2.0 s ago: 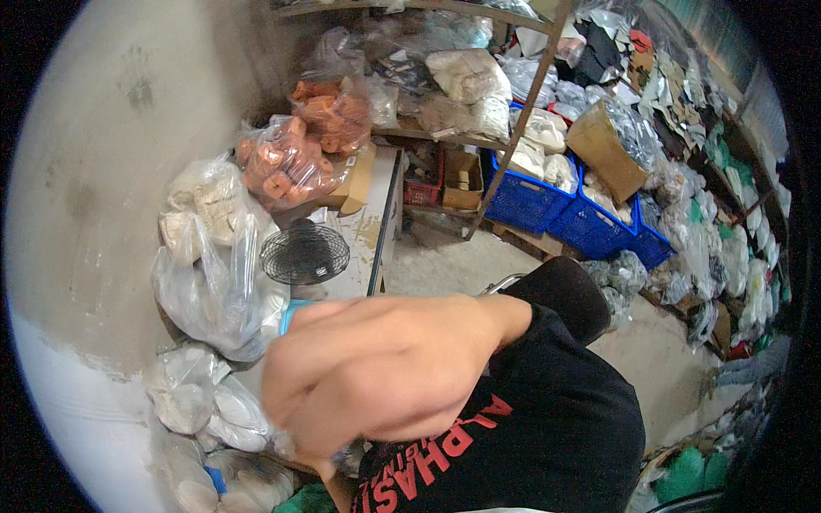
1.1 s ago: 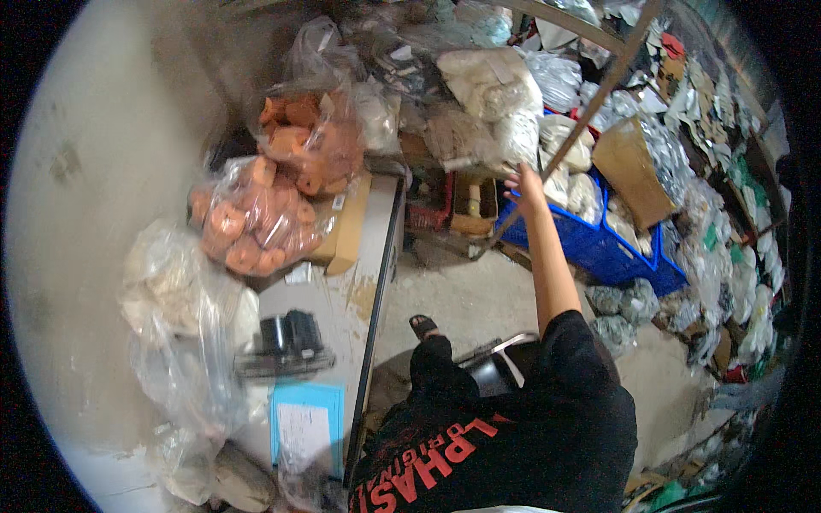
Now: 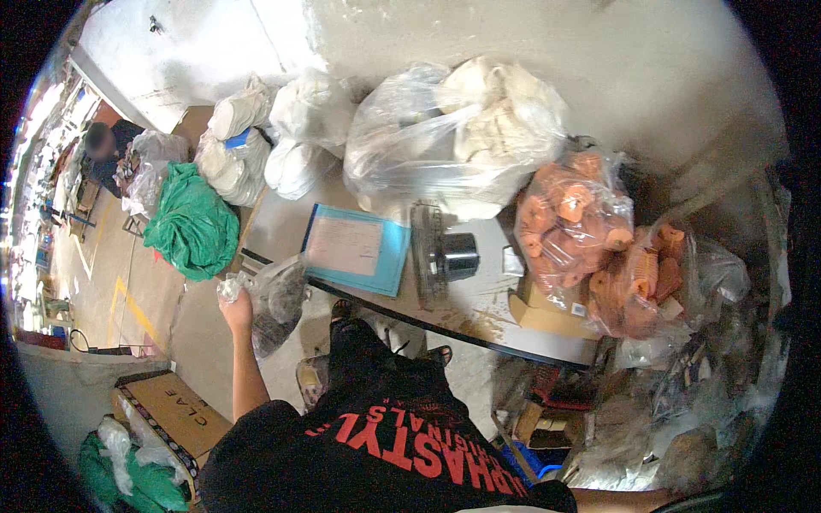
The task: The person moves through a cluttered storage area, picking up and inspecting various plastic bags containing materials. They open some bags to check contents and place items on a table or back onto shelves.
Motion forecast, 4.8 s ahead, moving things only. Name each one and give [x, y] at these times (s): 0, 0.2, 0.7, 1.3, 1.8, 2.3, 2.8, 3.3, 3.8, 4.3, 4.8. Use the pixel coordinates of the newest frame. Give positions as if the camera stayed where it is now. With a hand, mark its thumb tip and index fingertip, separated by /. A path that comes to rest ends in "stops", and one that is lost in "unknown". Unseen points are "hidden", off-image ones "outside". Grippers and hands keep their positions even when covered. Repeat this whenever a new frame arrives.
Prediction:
small clear bag of grey-brown pieces: [275, 304] [266, 292] [206, 257] [205, 212] [194, 218] [203, 225] [184, 215] [198, 210] [195, 209] [196, 218] [196, 220]
large clear bag of white and cream pieces: [680, 459] [624, 455] [587, 300] [258, 191] [270, 188] [234, 189] [257, 197] [229, 174] stops
knotted clear bag of labelled white bundles: [314, 109] [314, 109] [314, 109] [314, 109] [314, 109] [314, 109] [314, 109] [314, 109] [315, 118] [303, 143] [304, 146]
left hand: [241, 287]/[236, 284] [231, 277]/[229, 277] [167, 251]/[166, 246] [180, 200]/[182, 199] [167, 208]/[169, 212] [177, 217]/[175, 218] [203, 193]/[196, 186] [201, 191]/[198, 188] [199, 191]/[197, 189] [204, 200]/[197, 192] [204, 201]/[197, 196]
right hand: [555, 394]/[572, 393] [556, 404]/[577, 404] [636, 494]/[685, 472] [276, 185]/[283, 185] [304, 179]/[304, 187] [238, 180]/[250, 185] [250, 209]/[262, 209] [291, 106]/[296, 87] [290, 151]/[296, 139] [273, 181]/[276, 182] [270, 183]/[274, 183]

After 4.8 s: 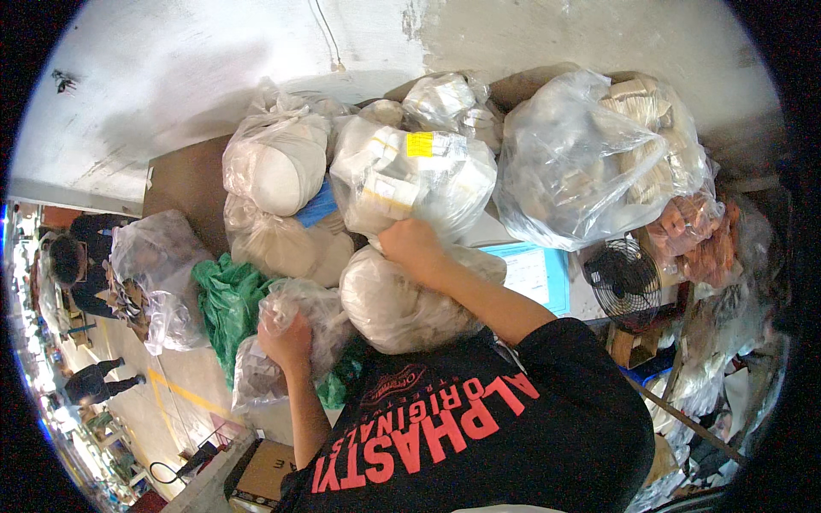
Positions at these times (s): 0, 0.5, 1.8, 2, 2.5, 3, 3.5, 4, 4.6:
small clear bag of grey-brown pieces: [300, 339] [295, 336] [291, 363] [289, 365] [288, 367] [292, 361] [293, 358] [297, 359] [301, 344]
knotted clear bag of labelled white bundles: [413, 180] [421, 135] [335, 279] [337, 279] [340, 280] [348, 275] [351, 269] [300, 308] [149, 164]
left hand: [294, 309]/[276, 304] [301, 295]/[285, 292] [303, 298]/[292, 274] [308, 301]/[293, 274] [311, 305]/[290, 276] [312, 303]/[298, 276] [315, 303]/[304, 278] [302, 308]/[294, 282] [289, 284]/[301, 280]
right hand: [393, 247]/[396, 245] [449, 67]/[445, 46] [323, 272]/[310, 185] [333, 290]/[312, 220] [349, 268]/[329, 222] [330, 262]/[344, 193] [327, 257]/[346, 234] [276, 279]/[294, 275] [114, 112]/[112, 98]

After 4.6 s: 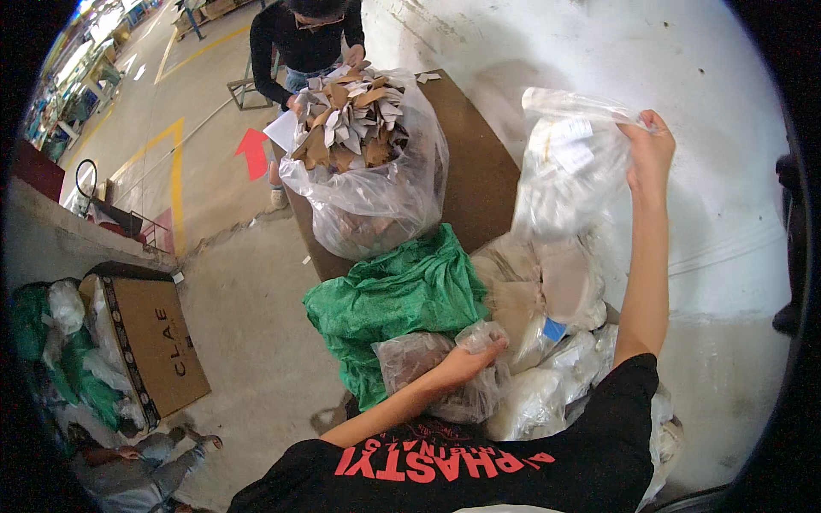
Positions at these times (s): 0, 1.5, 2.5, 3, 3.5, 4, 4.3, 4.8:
small clear bag of grey-brown pieces: [439, 372] [438, 365] [438, 366] [428, 395] [393, 359] [381, 356] [386, 355] [433, 303]
large clear bag of white and cream pieces: [532, 401] [520, 408] [551, 434] [607, 383] [555, 262] [480, 206] [480, 198] [480, 198]
knotted clear bag of labelled white bundles: [571, 164] [502, 176] [502, 176] [502, 176] [502, 176] hidden hidden hidden
left hand: [503, 344]/[503, 347] [506, 334]/[504, 335] [492, 332]/[489, 334] [428, 330]/[431, 333] [399, 309]/[408, 318] [410, 317]/[419, 329] [411, 316]/[420, 327] [505, 362]/[527, 331]
right hand: [621, 120]/[635, 120] [533, 435]/[568, 431] [568, 449]/[576, 459] [655, 416]/[652, 412] [660, 275]/[643, 274] [537, 180]/[554, 199] [552, 209]/[575, 198] [462, 355]/[496, 320]

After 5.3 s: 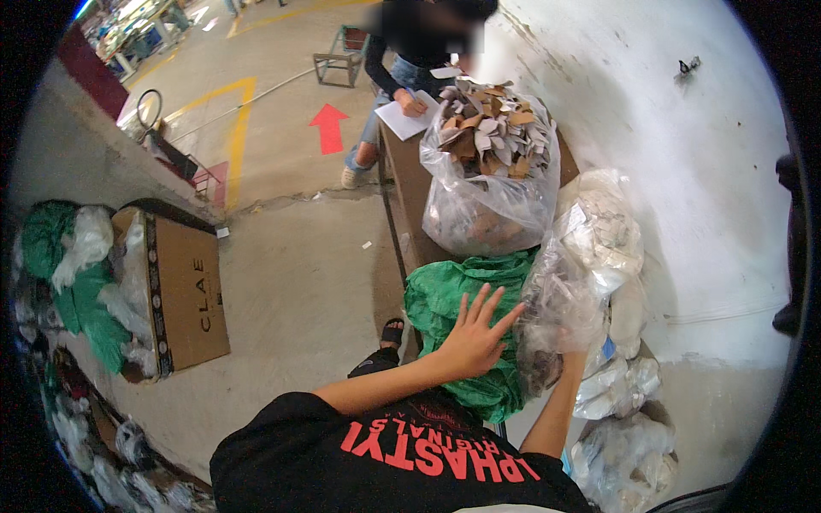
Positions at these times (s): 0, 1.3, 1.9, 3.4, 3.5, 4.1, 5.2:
clear bag of greyish bundles: hidden hidden hidden [55, 300] [55, 300] [55, 300] [45, 318]
left hand: [500, 344]/[522, 304] [252, 418]/[252, 410] [250, 484]/[256, 476] unknown
right hand: [564, 321]/[575, 305] [229, 305]/[224, 290] [196, 378]/[201, 373] [82, 394]/[87, 393] [81, 394]/[85, 393] [61, 354]/[63, 352] [42, 334]/[43, 332]

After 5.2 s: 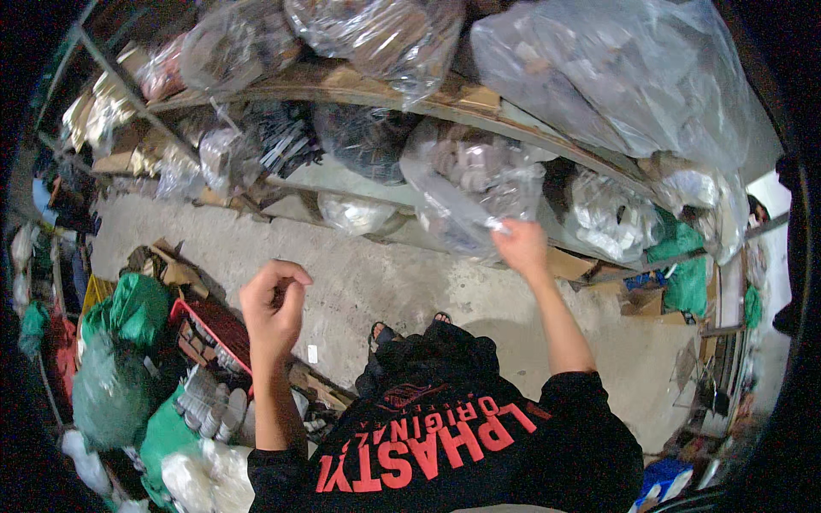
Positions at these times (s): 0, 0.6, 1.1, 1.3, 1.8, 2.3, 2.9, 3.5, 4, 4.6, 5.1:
clear bag of greyish bundles: [472, 186] [478, 197] [471, 204] [479, 205] [484, 202] [483, 194] [493, 201] stops
large translucent bag of brown bundles: [609, 74] [609, 74] [609, 74] [609, 74] [609, 74] [609, 74] [609, 74] [609, 74] [609, 74] [630, 72] [580, 35]
left hand: [296, 281]/[302, 280] [467, 298]/[465, 235] [496, 262]/[473, 217] [500, 253]/[483, 208] [531, 217]/[512, 181] [519, 225]/[507, 183] [445, 246]/[424, 213] [362, 270]/[326, 239] [437, 229]/[423, 175] [678, 118]/[699, 96] outside
right hand: [492, 232]/[498, 228] [498, 208]/[501, 211] [563, 196]/[573, 188] [554, 201]/[573, 191] [549, 165]/[563, 156] [555, 154]/[566, 147] [561, 199]/[561, 193] [434, 283]/[449, 231] [532, 282]/[564, 246] [657, 199]/[668, 172] [647, 181]/[661, 156]

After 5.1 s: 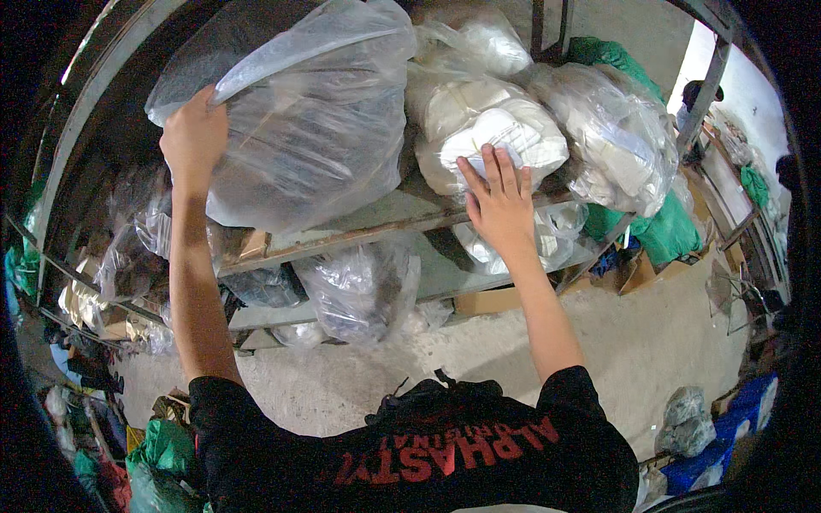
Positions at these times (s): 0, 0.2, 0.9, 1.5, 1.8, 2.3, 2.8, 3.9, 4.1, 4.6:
large translucent bag of brown bundles: [295, 122] [283, 126] [263, 121] [294, 139] [293, 132] [304, 118] [305, 123] [301, 133] [299, 135] [282, 140]
white handwritten tag: hidden hidden hidden hidden hidden hidden [261, 96] [252, 164] [252, 168] [254, 178]
left hand: [212, 107]/[208, 85] [194, 120]/[196, 89] [226, 215]/[218, 165] [261, 216]/[279, 164] [258, 125]/[274, 93] [284, 61]/[277, 51] [230, 139]/[237, 115] [236, 221]/[238, 207] [237, 226]/[238, 212] [243, 240]/[245, 219]
right hand: [469, 197]/[457, 161] [466, 195]/[453, 159] [464, 201]/[469, 151] [428, 251]/[421, 240] [430, 256]/[424, 244] [455, 239]/[438, 214] [462, 231]/[449, 212] [468, 244]/[458, 214] [469, 245]/[459, 215] [463, 238]/[452, 203]

